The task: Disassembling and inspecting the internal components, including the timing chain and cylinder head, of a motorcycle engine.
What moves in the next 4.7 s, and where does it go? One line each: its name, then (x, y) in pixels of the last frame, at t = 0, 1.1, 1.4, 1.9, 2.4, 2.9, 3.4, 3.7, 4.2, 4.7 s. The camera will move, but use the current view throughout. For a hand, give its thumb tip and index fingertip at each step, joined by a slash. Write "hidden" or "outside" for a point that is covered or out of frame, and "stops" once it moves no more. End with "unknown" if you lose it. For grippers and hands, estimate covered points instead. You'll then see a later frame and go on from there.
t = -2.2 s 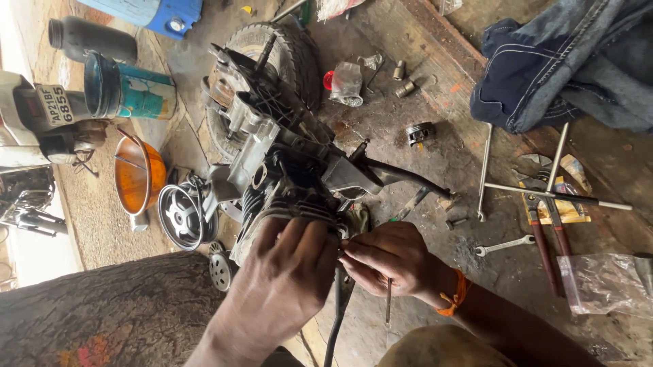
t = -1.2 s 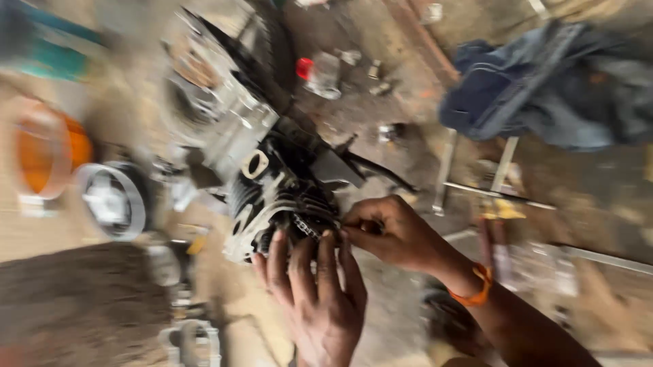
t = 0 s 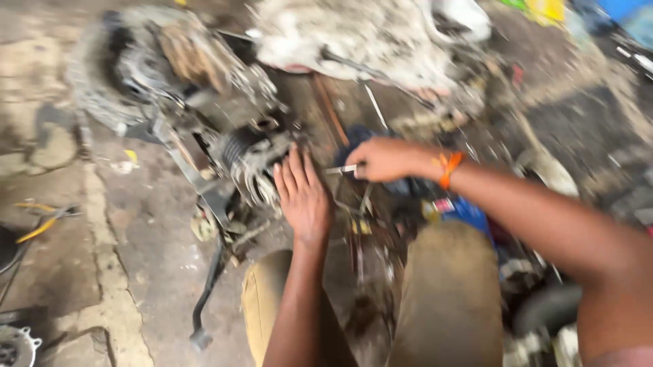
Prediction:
green-handled screwdriver: (349, 168) (308, 173) (301, 178) (303, 174) (299, 172) (300, 169) (287, 195) (292, 186) hidden hidden
left hand: (312, 177)/(301, 148) (323, 179)/(322, 174) (324, 170)/(317, 169) (324, 176)/(319, 178) (321, 170)/(315, 177) (320, 172)/(318, 185) (328, 182)/(318, 184) (329, 183)/(319, 186) (328, 208)/(313, 197) (332, 203)/(314, 183)
right hand: (356, 176)/(349, 170) (340, 150)/(326, 149) (336, 149)/(320, 151) (341, 137)/(328, 141) (336, 135)/(322, 137) (337, 130)/(335, 132) (320, 161)/(331, 164) (313, 153)/(324, 158) (315, 141)/(319, 152) (337, 189)/(337, 196)

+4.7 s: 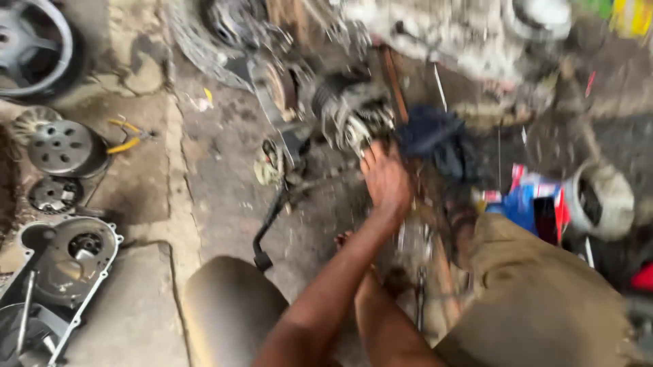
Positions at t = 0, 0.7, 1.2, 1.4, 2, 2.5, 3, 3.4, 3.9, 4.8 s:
timing chain: hidden hidden (385, 143) (394, 136) (374, 145) (389, 142) (399, 140) (396, 134) (417, 147) (446, 166)
round rusty flywheel rotor: (280, 88) (280, 88) (280, 88) (280, 88) (280, 88) (271, 95) (265, 93) (258, 86) (259, 77) (253, 73)
left hand: (407, 161)/(392, 140) (395, 169)/(388, 142) (400, 172)/(393, 149) (395, 173)/(399, 151) (258, 112)/(255, 119) (269, 99)/(262, 99) (267, 101)/(243, 86) (273, 92)/(239, 71) (272, 84)/(240, 60) (272, 86)/(243, 53)
right hand: (400, 158)/(397, 165) (381, 183)/(379, 184) (393, 146)/(386, 146) (393, 143)/(389, 143) (384, 151)/(378, 148) (390, 147)/(393, 142) (403, 145)/(403, 137) (405, 129)/(399, 135) (411, 124)/(407, 135) (453, 156)/(447, 158)

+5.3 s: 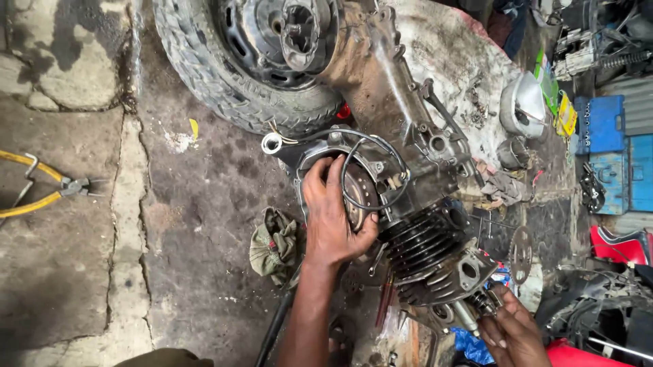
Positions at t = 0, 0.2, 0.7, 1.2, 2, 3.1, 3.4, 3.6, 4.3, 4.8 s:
left hand: (372, 216)/(337, 156) (371, 213)/(335, 156) (372, 206)/(330, 156) (366, 209)/(330, 158) (371, 210)/(326, 154) (369, 208)/(333, 154) (368, 209)/(329, 153) (368, 210)/(327, 152) (379, 211)/(352, 160) (372, 212)/(359, 162)
right hand: (501, 308)/(485, 287) (499, 310)/(487, 285) (510, 298)/(486, 281) (501, 306)/(485, 284) stops

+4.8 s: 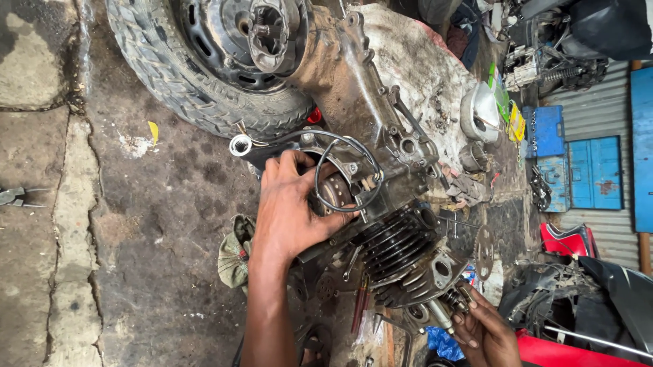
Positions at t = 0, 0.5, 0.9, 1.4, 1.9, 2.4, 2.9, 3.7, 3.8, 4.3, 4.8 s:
green-handled screwdriver: hidden hidden (302, 348) (302, 348) (291, 343) (311, 362) outside outside outside outside outside
timing chain: (462, 298) (457, 296) (461, 307) (454, 303) (455, 315) (457, 306) (455, 303) (452, 310) (452, 310) (453, 313) (453, 305)
round rusty flywheel rotor: (329, 190) (316, 187) (319, 201) stops
left hand: (351, 215)/(338, 164) (349, 214)/(323, 156) (347, 215)/(310, 173) (345, 301)/(333, 298) (277, 339)/(275, 339) (333, 363)/(338, 354) outside (396, 346)/(389, 356) (396, 336)/(394, 345) (397, 331)/(405, 338) outside/(344, 345)
right hand: (475, 306)/(458, 284) (480, 295)/(459, 295) (485, 292)/(458, 291) (469, 306)/(457, 294) (476, 309)/(463, 308) (474, 305)/(458, 306) (475, 300)/(459, 304) (478, 303)/(459, 309) (477, 305)/(458, 311) (477, 309)/(458, 314) (470, 312)/(451, 303)

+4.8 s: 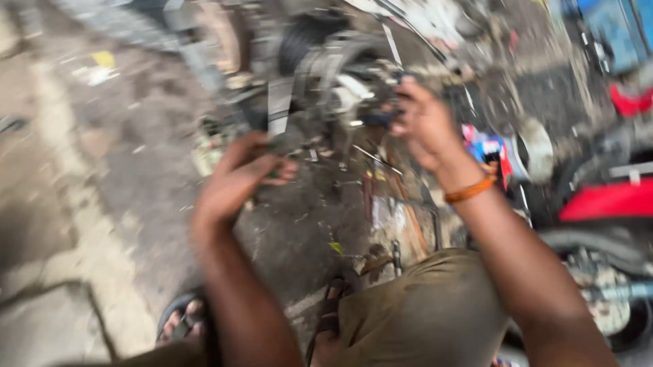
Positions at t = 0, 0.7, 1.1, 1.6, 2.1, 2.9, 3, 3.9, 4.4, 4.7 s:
green-handled screwdriver: (273, 168) hidden hidden hidden (433, 28) (410, 58) (401, 53) (413, 46) (413, 60) (410, 62)
timing chain: (393, 85) (395, 78) (384, 93) (391, 85) (395, 40) (390, 41) (387, 37) (403, 26) (398, 36) (392, 36)
small cam sprocket with holes: hidden hidden hidden hidden hidden (340, 136) (355, 127) (344, 103) (335, 101) (336, 93)
left hand: (270, 154)/(271, 138) (399, 129)/(397, 124) (388, 90)/(381, 95) (395, 70)/(388, 84) (403, 43)/(401, 45) (398, 53)/(395, 52) (397, 48)/(395, 54) (413, 37)/(407, 40) (412, 50)/(401, 48) (405, 48)/(398, 51)
right hand: (410, 82)/(396, 91) (402, 78)/(393, 76) (399, 90)/(388, 90) (403, 83)/(388, 91) (371, 100)/(362, 109) (362, 126)/(347, 127) (384, 97)/(368, 101) (394, 61)/(382, 65) (390, 65)/(381, 69) (396, 61)/(386, 64)

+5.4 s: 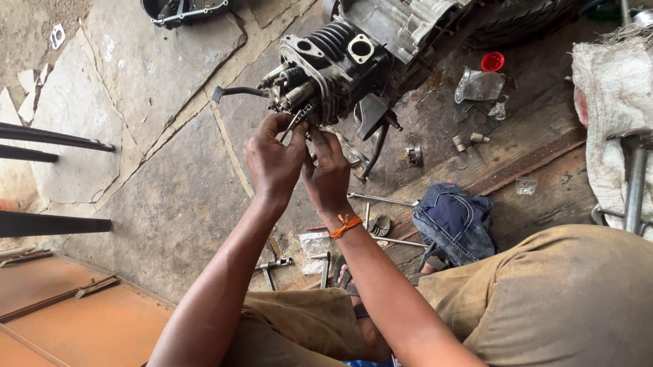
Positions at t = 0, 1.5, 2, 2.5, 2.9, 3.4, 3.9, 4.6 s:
green-handled screwdriver: (287, 131) (294, 143) (297, 144) (299, 148) (291, 145) (292, 154) (294, 139) (297, 138)
small cam sprocket with holes: (307, 117) (306, 113) (306, 112) (305, 112) (305, 114) (305, 113) (306, 114) (308, 104)
left hand: (299, 124)/(291, 121) (296, 137)/(292, 126) (303, 139)/(292, 126) (311, 141)/(294, 121) (309, 138)/(299, 127) (313, 139)/(307, 135) (314, 133)/(314, 131) (316, 134)/(315, 136)
right hand: (302, 143)/(312, 123) (301, 151)/(314, 112) (298, 158)/(319, 111) (302, 176)/(318, 108) (308, 183)/(316, 111) (307, 193)/(315, 114) (309, 192)/(314, 116) (314, 164)/(322, 100)

